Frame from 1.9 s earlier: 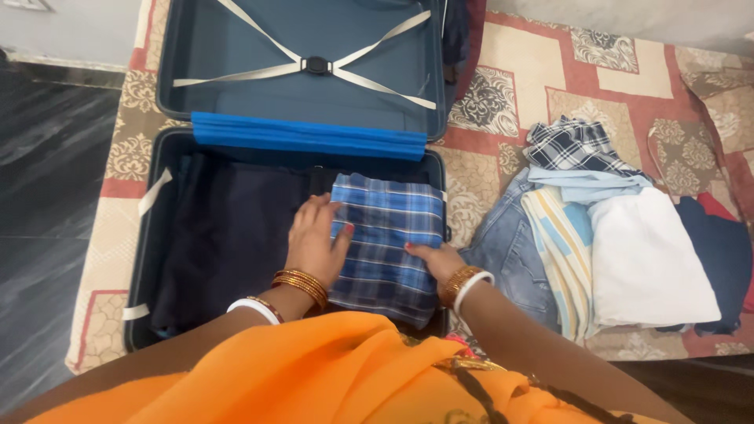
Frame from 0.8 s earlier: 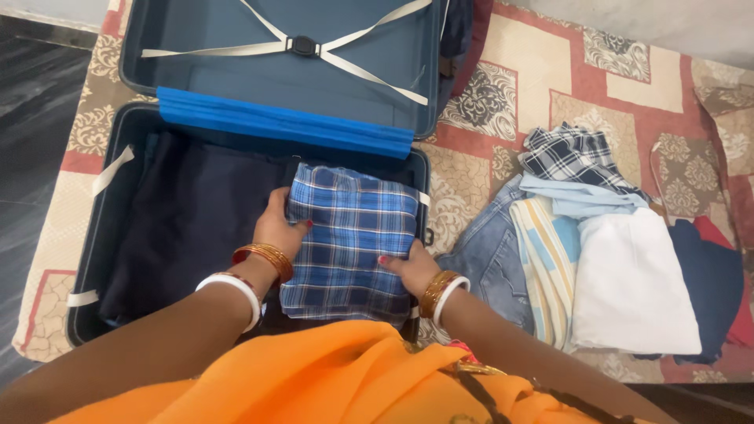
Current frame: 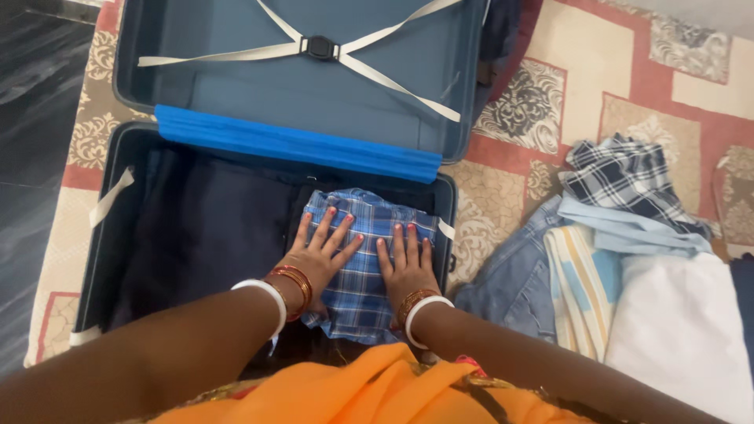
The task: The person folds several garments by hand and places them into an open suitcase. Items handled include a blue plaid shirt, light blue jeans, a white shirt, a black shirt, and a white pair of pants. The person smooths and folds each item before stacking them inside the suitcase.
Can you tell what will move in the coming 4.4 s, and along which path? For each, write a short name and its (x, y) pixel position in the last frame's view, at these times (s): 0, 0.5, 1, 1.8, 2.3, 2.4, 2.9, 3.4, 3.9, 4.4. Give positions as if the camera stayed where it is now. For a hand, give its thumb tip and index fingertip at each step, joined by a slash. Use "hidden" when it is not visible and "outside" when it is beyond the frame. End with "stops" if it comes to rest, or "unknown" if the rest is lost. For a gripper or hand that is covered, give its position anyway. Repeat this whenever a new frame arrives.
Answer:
blue plaid shirt: (368, 261) (367, 259) (355, 283) (325, 310) stops
light blue jeans: (516, 277) (516, 277) (516, 277) (514, 274) (536, 286) (553, 285) (508, 297) (423, 332) (476, 330) (400, 298)
left hand: (323, 318)/(360, 237) (326, 326)/(361, 242) (319, 333)/(341, 267) (444, 266)/(443, 225) (466, 261)/(456, 239) (464, 260)/(452, 241) (380, 250)/(423, 236) (405, 347)/(450, 329) (279, 288)/(320, 269) (301, 317)/(257, 314)
right hand: (394, 327)/(383, 238) (394, 334)/(382, 242) (399, 287)/(389, 247) (485, 323)/(518, 286) (545, 285)/(552, 268) (585, 280)/(579, 265) (640, 298)/(609, 275) (469, 381)/(485, 325) (726, 351)/(733, 328) (515, 314)/(511, 305)

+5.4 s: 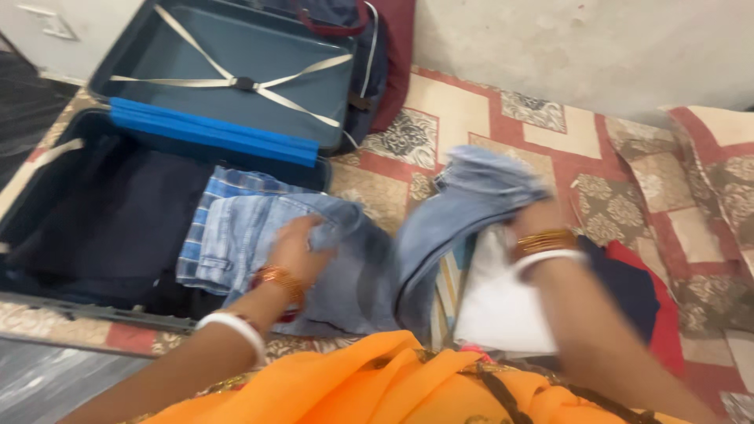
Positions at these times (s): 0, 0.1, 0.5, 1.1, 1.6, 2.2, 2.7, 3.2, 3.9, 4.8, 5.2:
light blue jeans: (359, 265) (369, 264) (391, 257) (378, 245) (397, 267) (404, 261) (349, 204) (345, 223) (334, 227) (356, 227) (368, 237)
left hand: (326, 249)/(318, 222) (274, 268)/(271, 233) (247, 291)/(257, 231) (242, 246)/(245, 236) (242, 252)/(212, 250) (256, 251)/(237, 254) (174, 150)/(157, 157) (303, 192)/(288, 159) (466, 264)/(471, 243) (449, 279)/(450, 255) (351, 207)/(356, 193)
right hand: (522, 210)/(533, 204) (601, 203)/(619, 194) (601, 218)/(619, 214) (455, 248)/(441, 236) (436, 329)/(427, 308) (429, 306)/(430, 293) (426, 261)/(428, 254) (497, 275)/(496, 275) (592, 263)/(595, 261) (601, 269)/(599, 266) (594, 298)/(593, 297)

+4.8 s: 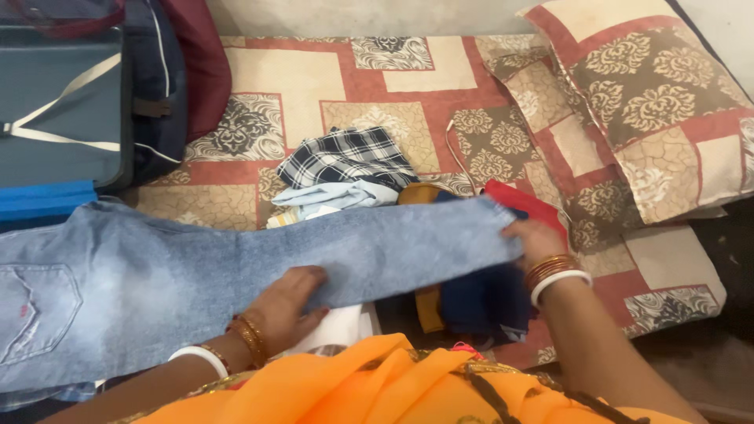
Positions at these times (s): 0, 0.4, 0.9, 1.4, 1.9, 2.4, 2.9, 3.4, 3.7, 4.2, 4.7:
light blue jeans: (194, 283) (234, 278) (223, 291) (215, 294) (207, 280) (168, 303) (63, 324) (68, 288) (123, 301) (147, 291) (155, 294)
left hand: (318, 309)/(318, 279) (202, 251)/(208, 232) (189, 237)/(174, 228) (143, 237)/(141, 232) (137, 225)/(103, 192) (181, 177)/(210, 192) (42, 201)/(34, 159) outside outside outside (37, 313)/(39, 321)
right hand: (506, 236)/(507, 230) (514, 263)/(515, 261) (508, 262)/(510, 259) (522, 256)/(521, 251) (513, 260)/(521, 267) (400, 189)/(394, 169) (81, 344)/(82, 328) (235, 307)/(270, 293) (217, 347)/(251, 312) (250, 349)/(263, 329) (296, 294)/(301, 296)

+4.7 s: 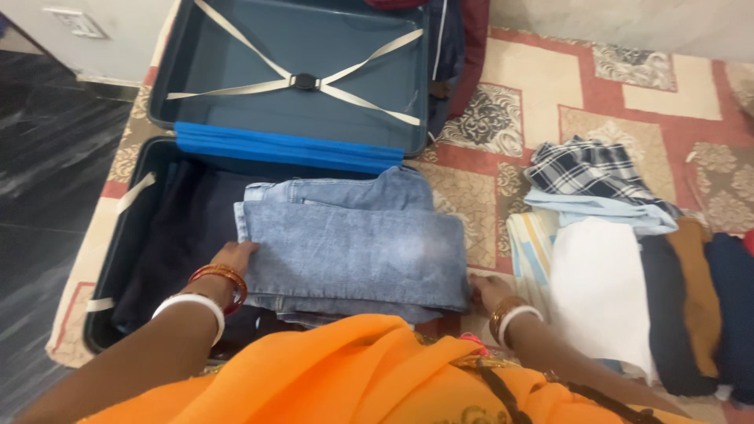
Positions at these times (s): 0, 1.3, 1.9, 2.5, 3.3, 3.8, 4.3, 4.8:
light blue jeans: (348, 250) (332, 247) (318, 247) (306, 242) (299, 234) (297, 221) (177, 119) (193, 247)
left hand: (256, 244)/(245, 250) (391, 283)/(399, 249) (275, 232)/(269, 213) (268, 231)/(250, 250) (265, 219)/(250, 242) (277, 185)/(280, 191) (179, 126)/(163, 88) (210, 299)/(229, 277)
right hand: (473, 279)/(471, 281) (431, 248)/(428, 223) (317, 277)/(312, 266) (371, 266)/(385, 244) (409, 270)/(415, 256) (431, 302)/(433, 294) (391, 315)/(393, 304) (308, 277)/(314, 269)

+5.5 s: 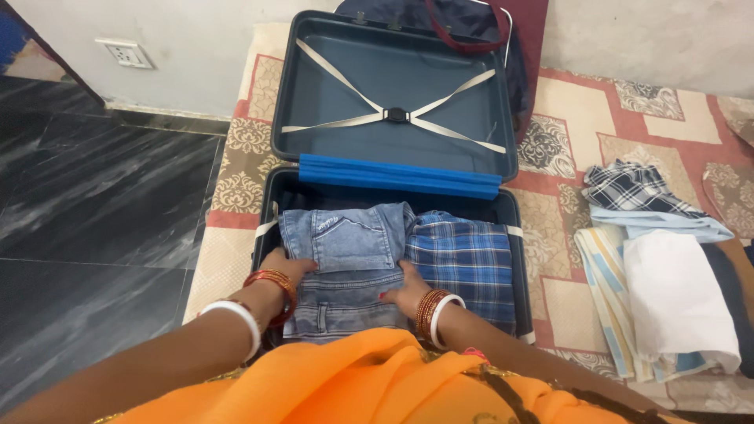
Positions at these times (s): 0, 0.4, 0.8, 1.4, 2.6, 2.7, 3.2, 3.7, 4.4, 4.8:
light blue jeans: (344, 269) (335, 265) (337, 258) (336, 261) (330, 259) stops
black garment: (730, 294) (730, 294) (730, 294) (730, 294) (730, 294) (730, 294) (730, 294) (647, 271) (721, 278) outside
folded white garment: (677, 294) (677, 294) (677, 294) (677, 294) (677, 294) (677, 294) (704, 273) outside stops
left hand: (316, 261)/(295, 256) (291, 271)/(269, 225) (300, 303)/(311, 225) (304, 305)/(315, 226) (319, 309)/(321, 269) (340, 294)/(332, 273) (530, 282)/(505, 255) (608, 308)/(581, 277) (631, 289)/(599, 264) (670, 203)/(640, 204)
right hand: (381, 297)/(403, 260) (370, 314)/(388, 271) (368, 302)/(375, 228) (378, 306)/(371, 238) (466, 306)/(477, 278) (475, 302)/(485, 278) (630, 282)/(647, 268) (631, 304)/(658, 285) (741, 265)/(725, 264) outside

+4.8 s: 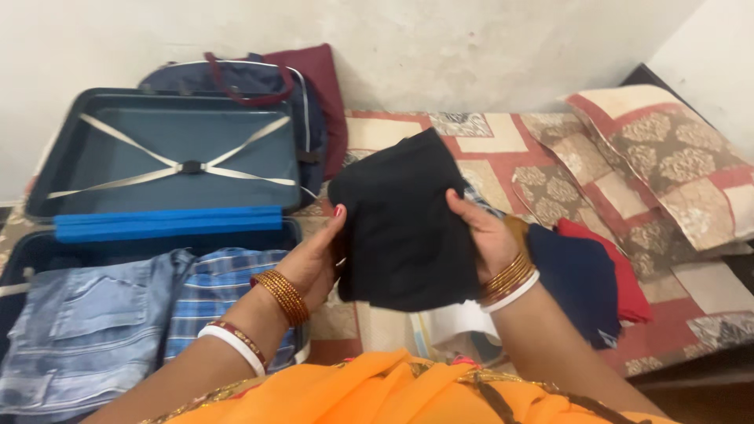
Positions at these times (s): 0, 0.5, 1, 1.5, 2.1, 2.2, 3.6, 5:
black garment: (406, 224) (255, 295) (247, 297) (357, 278) (446, 262) (466, 246) (457, 269) (464, 264)
left hand: (338, 210)/(362, 215) (246, 246)/(268, 238) (295, 244)/(308, 231) (366, 250)/(354, 246) (426, 238)/(426, 227) (424, 229)/(427, 213) (399, 284)/(389, 292) (416, 270)/(390, 264)
right hand: (452, 196)/(422, 194) (334, 256)/(332, 244) (283, 278)/(283, 264) (372, 276)/(362, 260) (463, 246)/(451, 222) (496, 232)/(484, 209) (464, 254)/(465, 241) (496, 264)/(516, 234)

